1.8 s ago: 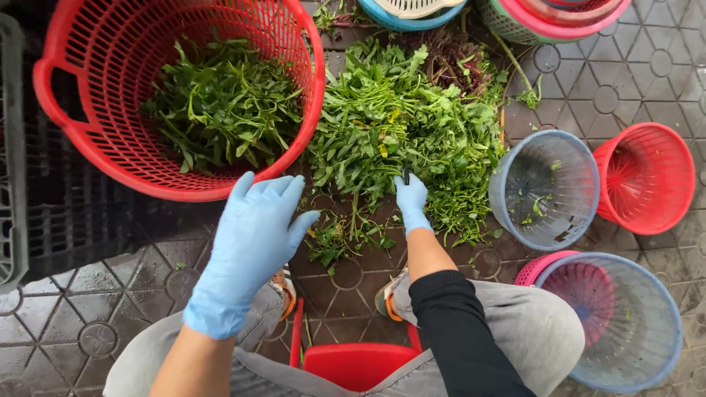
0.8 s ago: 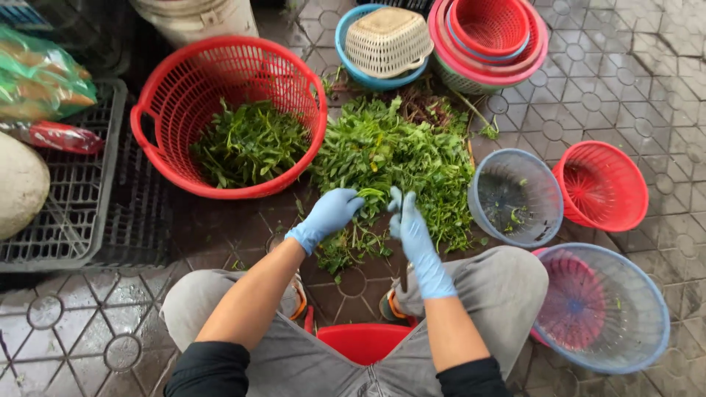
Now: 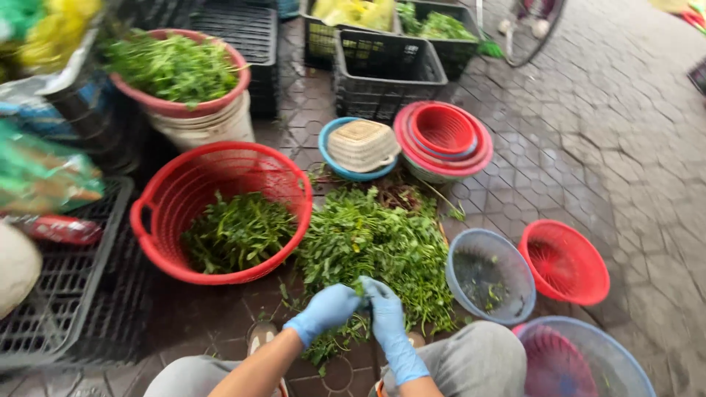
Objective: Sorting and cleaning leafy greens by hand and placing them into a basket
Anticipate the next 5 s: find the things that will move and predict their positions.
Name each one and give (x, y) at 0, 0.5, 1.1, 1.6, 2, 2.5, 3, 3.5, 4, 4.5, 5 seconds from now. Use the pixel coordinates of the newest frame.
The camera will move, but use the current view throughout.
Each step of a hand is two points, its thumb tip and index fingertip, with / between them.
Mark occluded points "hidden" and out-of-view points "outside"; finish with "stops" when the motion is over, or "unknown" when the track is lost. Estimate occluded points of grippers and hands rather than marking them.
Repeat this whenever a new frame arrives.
small knife with wooden handle: (388, 319) (392, 325) (349, 342) hidden hidden hidden hidden hidden hidden hidden hidden
leafy green sprig: (360, 289) (246, 212) hidden hidden hidden hidden hidden hidden hidden hidden hidden
left hand: (357, 306)/(353, 307) (260, 219)/(231, 211) (291, 270)/(283, 262) (316, 351)/(309, 344) (319, 344)/(311, 336) (336, 352)/(325, 348) (338, 317)/(333, 296) (326, 313)/(314, 300) (320, 312)/(311, 292) (313, 310)/(305, 288) (314, 313)/(299, 304)
right hand: (365, 282)/(362, 278) (414, 268)/(381, 274) (354, 307)/(345, 308) (346, 313)/(342, 319) (342, 310)/(339, 322) (348, 317)/(346, 324) (361, 328)/(355, 332) (354, 337)/(353, 340) (353, 338)/(350, 340) (354, 343)/(351, 344) (348, 347)/(347, 350)

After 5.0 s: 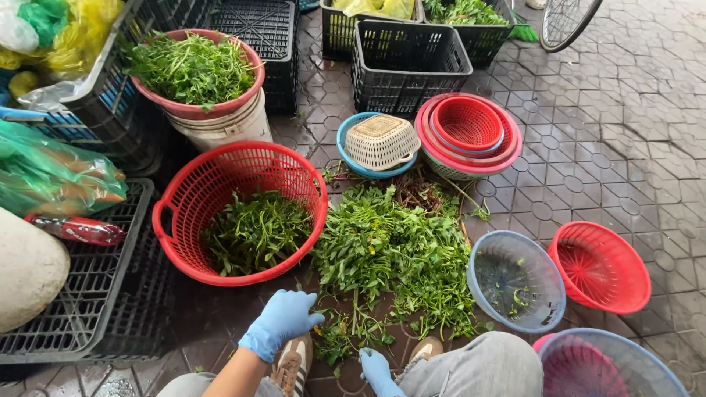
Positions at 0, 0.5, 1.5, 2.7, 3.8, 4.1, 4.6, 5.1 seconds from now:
small knife with wooden handle: hidden hidden hidden hidden hidden (391, 283) (388, 303) (394, 276)
leafy green sprig: hidden hidden hidden hidden hidden (372, 276) (347, 282) (351, 278)
left hand: (324, 317)/(310, 307) (329, 318)/(316, 308) (332, 319)/(317, 312) (319, 316)/(307, 319) (321, 315)/(313, 289) (321, 313)/(314, 291) (322, 303)/(311, 293) (356, 287)/(349, 292)
right hand: (362, 348)/(360, 351) (360, 349)/(363, 349) (359, 348)/(358, 360) (365, 348)/(362, 331) (393, 264)/(393, 267) (382, 270)/(385, 270) (370, 287)/(373, 286) (368, 283)/(371, 278)

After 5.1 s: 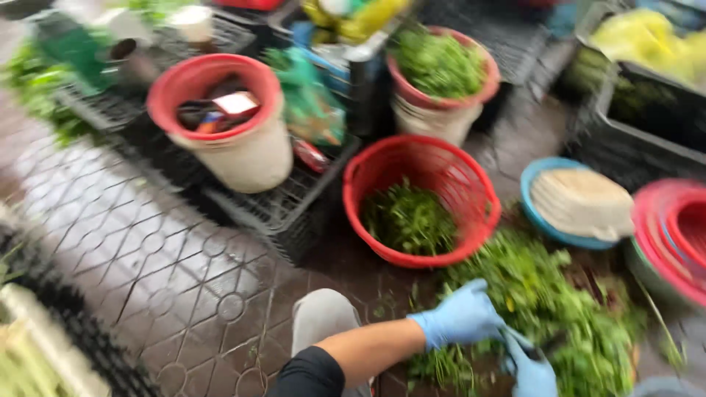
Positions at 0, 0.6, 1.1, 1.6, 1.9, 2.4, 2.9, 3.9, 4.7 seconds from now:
small knife with wooden handle: (541, 350) (517, 339) (500, 358) (484, 387) outside (466, 378) (497, 359) (502, 394) (467, 370)
leafy green sprig: (484, 319) (494, 318) (497, 325) hidden hidden hidden hidden hidden hidden
leafy green sprig: hidden hidden hidden hidden hidden (451, 361) (474, 326) (491, 295) hidden
left hand: (497, 331)/(488, 331) (487, 315)/(487, 318) (491, 322)/(491, 324) (470, 239)/(466, 224) (473, 270)/(473, 256) (471, 294)/(474, 280) (471, 304)/(472, 294) (461, 287)/(460, 289) (463, 289)/(462, 271)
right hand: (506, 335)/(509, 333) (536, 317)/(506, 310) (504, 335)/(506, 320) (540, 363)/(530, 352) (500, 367)/(499, 357) (460, 374)/(459, 367) (479, 346)/(481, 351) (535, 359)/(536, 359) (453, 357)/(459, 364)

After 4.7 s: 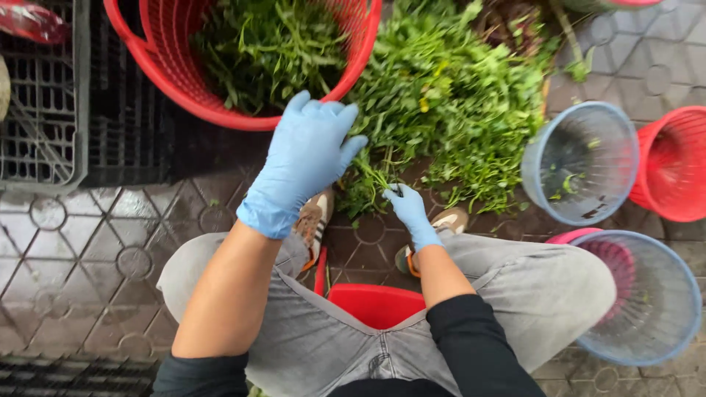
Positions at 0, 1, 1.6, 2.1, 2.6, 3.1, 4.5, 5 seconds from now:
small knife with wooden handle: (398, 192) (462, 179) (455, 194) (448, 193) (442, 193) (458, 195) (454, 150) (465, 173)
leafy green sprig: (373, 180) (423, 162) (406, 128) (420, 143) (429, 158) (401, 120) hidden hidden
left hand: (361, 140)/(352, 116) (411, 178)/(414, 122) (388, 139)/(388, 129) (401, 151)/(403, 145) (409, 157)/(414, 146) (387, 122)/(385, 106) (388, 165)/(386, 143) (399, 156)/(396, 151)
right hand: (381, 188)/(389, 188) (441, 164)/(439, 160) (484, 164)/(449, 150) (427, 162)/(426, 151) (455, 164)/(443, 142) (500, 173)/(486, 163) (434, 146)/(438, 143) (445, 155)/(444, 155)

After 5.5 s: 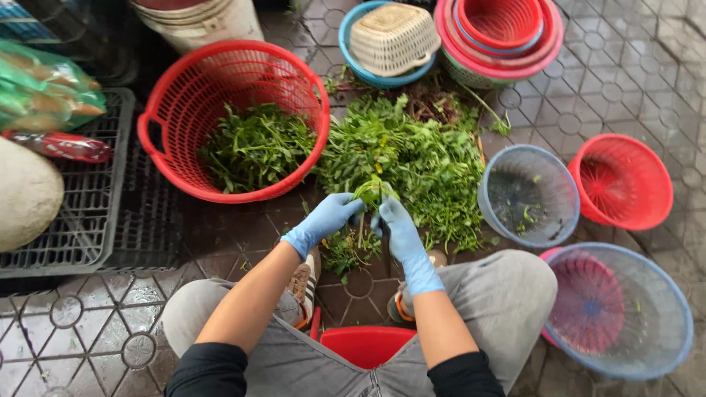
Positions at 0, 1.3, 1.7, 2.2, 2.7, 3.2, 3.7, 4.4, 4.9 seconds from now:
small knife with wooden handle: (384, 224) (393, 229) (403, 225) (403, 241) (394, 243) (385, 245) (392, 224) (369, 245) (384, 267)
leafy green sprig: (373, 193) (386, 205) (382, 211) (323, 150) hidden hidden hidden hidden hidden
thin green stem: hidden hidden hidden hidden hidden (362, 216) (358, 196) (347, 205) hidden
left hand: (363, 204)/(361, 217) (375, 217)/(378, 230) (374, 222)/(372, 236) (321, 173)/(304, 151) (311, 212)/(306, 190) (332, 211)/(326, 197) (349, 204)/(343, 209) (343, 214)/(340, 222) (275, 153)/(244, 132)
right hand: (381, 206)/(382, 199) (401, 196)/(398, 202) (401, 201)/(393, 191) (427, 212)/(415, 211) (375, 224)/(374, 219) (383, 218)/(377, 217) (403, 194)/(377, 195) (361, 211)/(365, 194) (399, 226)/(397, 228)

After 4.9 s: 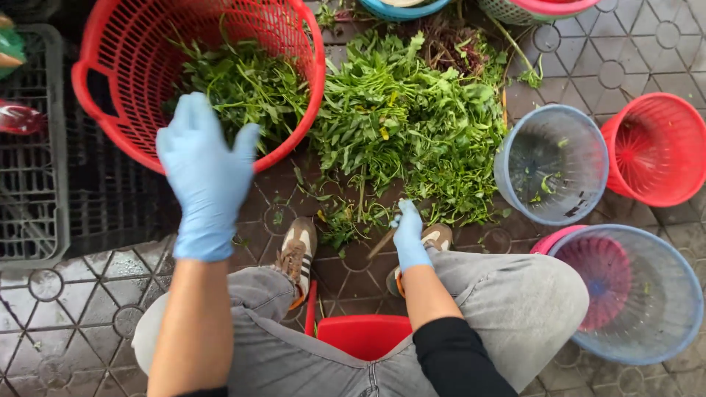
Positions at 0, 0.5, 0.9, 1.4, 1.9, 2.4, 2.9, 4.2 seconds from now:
small knife with wooden handle: (386, 238) (393, 223) (364, 220) (375, 249) (391, 219) (416, 112) hidden (408, 215)
leafy green sprig: hidden (405, 174) (374, 192) (361, 196) (291, 136) hidden hidden hidden
leafy green sprig: hidden hidden hidden hidden hidden (384, 112) (347, 194) (347, 188)
left hand: (258, 133)/(213, 106) (324, 174)/(312, 150) (368, 184)/(357, 183) (355, 192)/(354, 192) (280, 148)/(258, 133) (294, 170)/(282, 147) (307, 193)/(296, 174) (327, 179)/(328, 182)
right hand: (405, 196)/(402, 196) (396, 177)/(396, 179) (354, 209)/(354, 199) (371, 199)/(368, 183) (420, 166)/(415, 172) (399, 114)/(404, 112) (371, 203)/(376, 201) (458, 180)/(435, 187)

